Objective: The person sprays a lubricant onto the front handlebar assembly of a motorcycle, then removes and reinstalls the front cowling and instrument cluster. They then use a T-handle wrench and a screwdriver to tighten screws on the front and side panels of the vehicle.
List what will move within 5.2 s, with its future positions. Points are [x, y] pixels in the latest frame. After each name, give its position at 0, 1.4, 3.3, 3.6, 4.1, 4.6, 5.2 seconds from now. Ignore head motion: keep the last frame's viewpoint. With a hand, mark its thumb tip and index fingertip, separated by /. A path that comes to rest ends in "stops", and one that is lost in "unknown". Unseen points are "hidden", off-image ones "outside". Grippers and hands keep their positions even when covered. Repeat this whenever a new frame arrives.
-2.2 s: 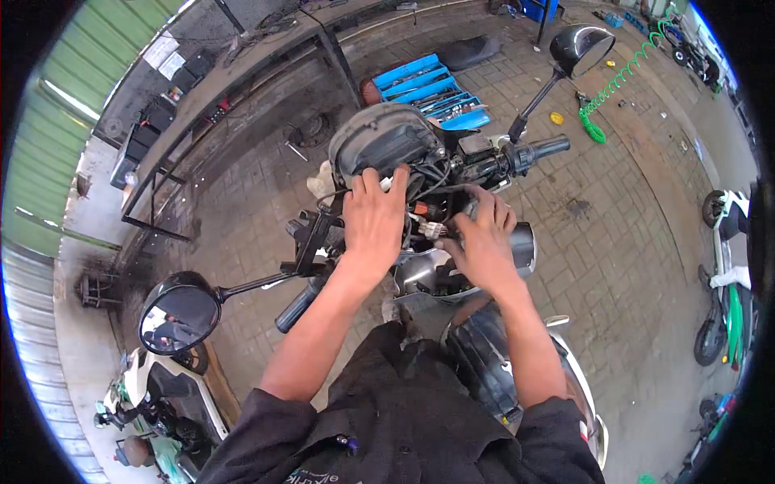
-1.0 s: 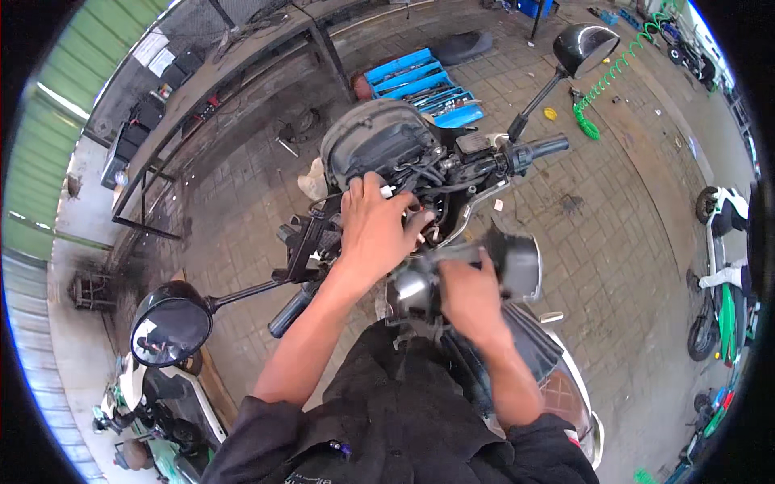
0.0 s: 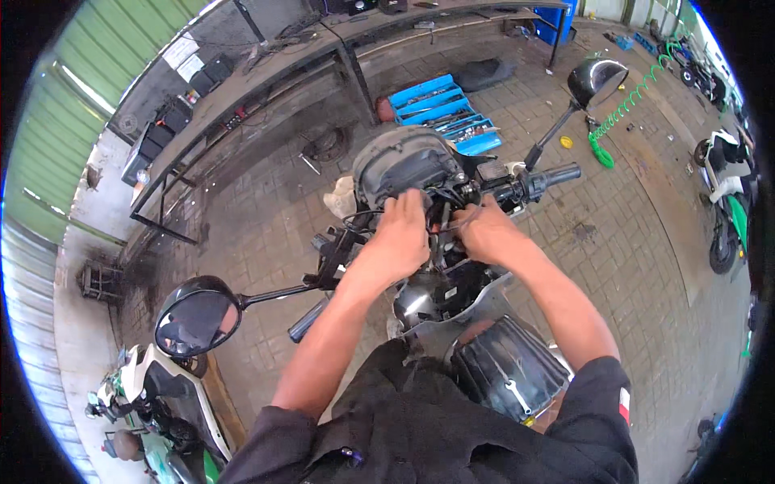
left hand: [415, 229]/[417, 204] [375, 111]/[376, 89] [425, 225]/[424, 213] [424, 225]/[422, 211] [428, 229]/[429, 215] [428, 230]/[424, 210] [429, 256]/[427, 216]
right hand: [467, 238]/[462, 234] [446, 234]/[450, 226] [454, 236]/[453, 222] [455, 239]/[454, 231] [460, 240]/[458, 218] [453, 253]/[456, 231] [455, 254]/[456, 228]

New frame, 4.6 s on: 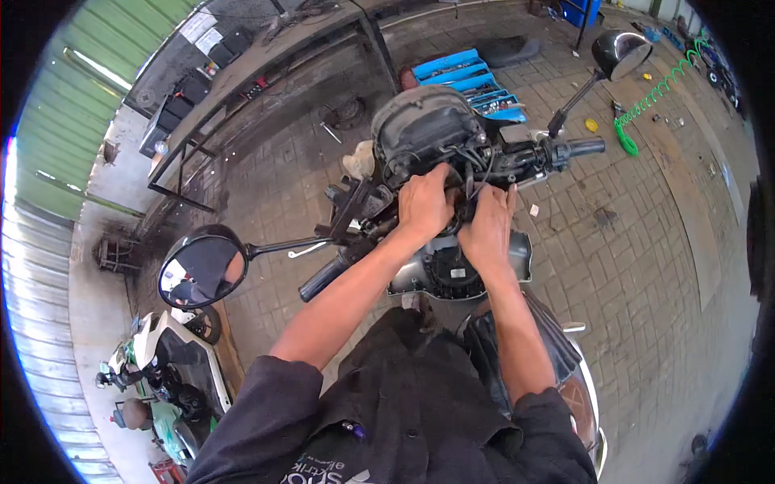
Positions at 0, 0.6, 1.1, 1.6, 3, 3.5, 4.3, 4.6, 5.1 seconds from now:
silver handlebar cowling with instrument display: [455, 269] [455, 269] [455, 269] [455, 269] [467, 258] [474, 288] [474, 286] [481, 292] [481, 295]
left hand: [448, 194]/[446, 173] [448, 217]/[448, 175] [455, 235]/[433, 178] [463, 193]/[472, 182] [446, 302]/[454, 271] [414, 323]/[426, 261] [332, 292]/[313, 247] [331, 290]/[312, 249] [414, 331]/[404, 232]
right hand: [473, 219]/[477, 196] [475, 220]/[477, 193] [483, 200]/[490, 168] [468, 244]/[502, 210] [497, 281]/[469, 266] [530, 341]/[505, 300] [537, 351]/[522, 306] [544, 362]/[535, 317] [533, 354]/[532, 319]

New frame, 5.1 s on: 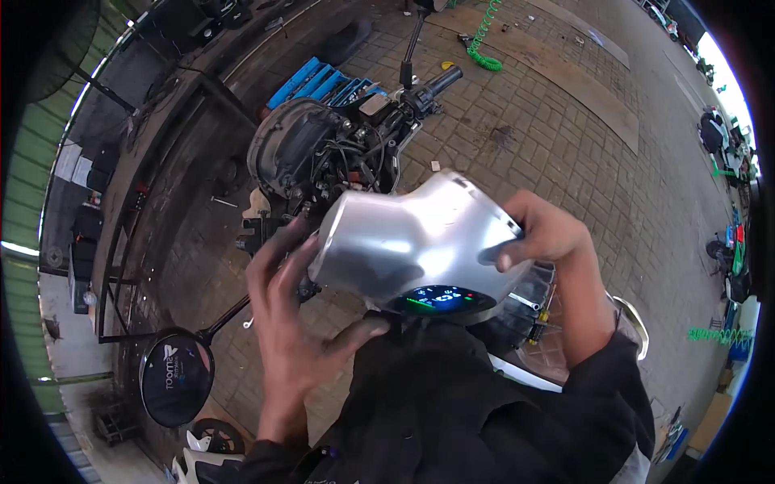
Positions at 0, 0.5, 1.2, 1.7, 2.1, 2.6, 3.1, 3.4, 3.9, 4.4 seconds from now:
silver handlebar cowling with instrument display: [421, 252] [409, 250] [477, 197] [480, 209] [408, 190] [383, 152] [401, 130] [336, 85] [274, 136] [306, 144]
left hand: [383, 319]/[315, 236] [387, 287]/[368, 260] [379, 188]/[353, 145] [376, 193]/[377, 172] [365, 195]/[346, 170] [312, 366]/[309, 345] [233, 218]/[259, 207] [228, 179]/[253, 173] [259, 217]/[262, 203] [283, 260]/[275, 214]
right hand: [503, 272]/[482, 244] [498, 188]/[500, 159] [541, 188]/[509, 173] [510, 187]/[477, 182] [489, 166]/[457, 160] [452, 144]/[451, 148] [485, 131]/[470, 126] [427, 87]/[428, 91] [364, 106]/[378, 111] [389, 142]/[399, 142]

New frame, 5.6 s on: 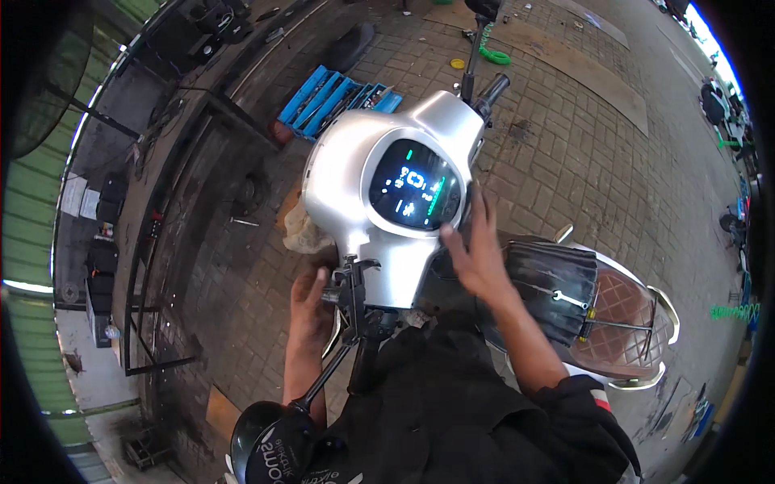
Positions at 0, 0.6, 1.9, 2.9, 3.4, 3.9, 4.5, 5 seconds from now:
silver handlebar cowling with instrument display: [391, 194] [413, 189] [399, 195] [418, 193] [404, 190] stops
left hand: [325, 271]/[329, 256] [327, 210]/[310, 188] [366, 289]/[342, 250] [360, 297]/[347, 286] [349, 298]/[339, 282] [345, 307]/[338, 288] [356, 309]/[333, 278] [384, 276]/[341, 230]
right hand: [447, 228]/[479, 186] [469, 231]/[480, 208] [436, 241]/[487, 175] [426, 224]/[462, 145] [514, 366]/[552, 248] [401, 333]/[404, 238] [446, 120]/[449, 80] [394, 110]/[423, 126]

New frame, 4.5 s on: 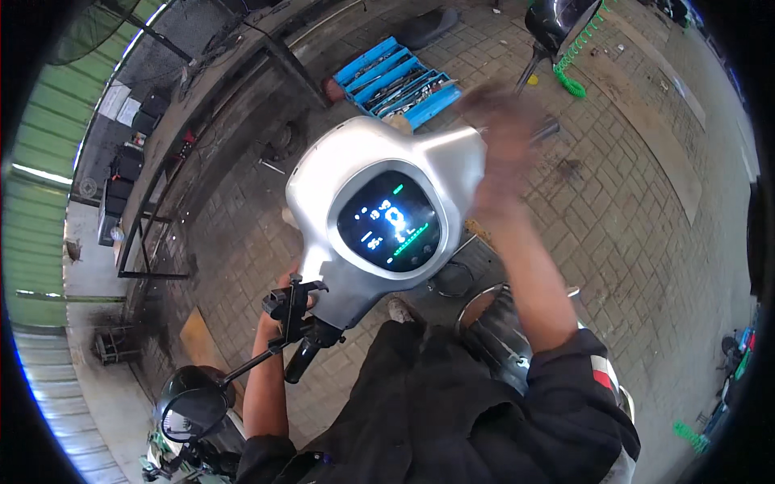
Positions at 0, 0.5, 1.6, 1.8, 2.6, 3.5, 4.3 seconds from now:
black headlight trim ring with visor: [451, 280] [451, 280] [451, 280] [451, 280] [451, 280] [362, 338] [229, 267]
scooter handlebar assembly with mirrors: [394, 236] [390, 233] [388, 246] [383, 250] [391, 237] stops
left hand: [316, 304]/[310, 266] [341, 291]/[324, 228] [297, 300]/[299, 277] [312, 296]/[312, 265] [321, 365]/[282, 317] [323, 358]/[297, 310] [239, 265]/[254, 239]
right hand: [448, 156]/[469, 109] [406, 123]/[440, 145] [486, 336]/[502, 319] [456, 357]/[464, 347] [423, 326]/[426, 332] [375, 342]/[387, 339] [223, 292]/[258, 270]

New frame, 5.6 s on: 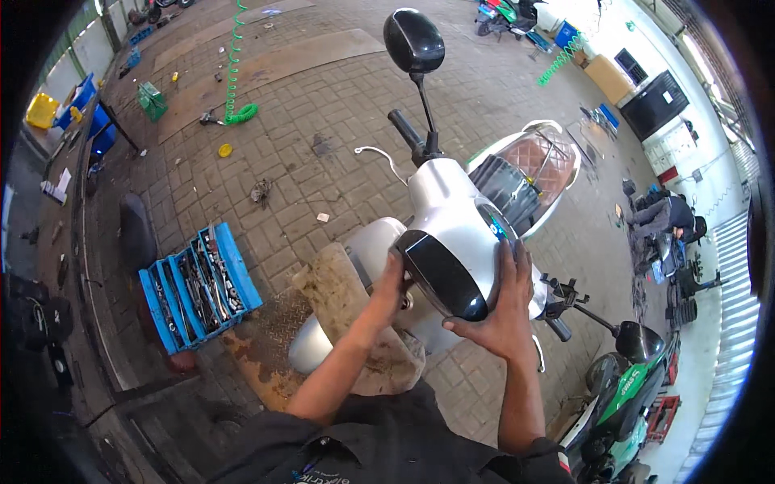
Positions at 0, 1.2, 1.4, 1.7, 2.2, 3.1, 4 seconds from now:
black headlight trim ring with visor: [442, 276] [460, 306] [464, 311] [464, 311] [464, 311] [464, 311] hidden
left hand: [389, 251]/[406, 239] [490, 269]/[491, 233] [487, 260]/[490, 230] [483, 259]/[485, 231] [481, 254]/[481, 230] [442, 212]/[429, 202] [449, 382]/[439, 380]
right hand: [453, 319]/[511, 244] [430, 331]/[482, 286] [365, 433]/[376, 442] [422, 410]/[449, 413] [452, 355]/[487, 334] [493, 391]/[493, 381] [499, 408]/[500, 403]

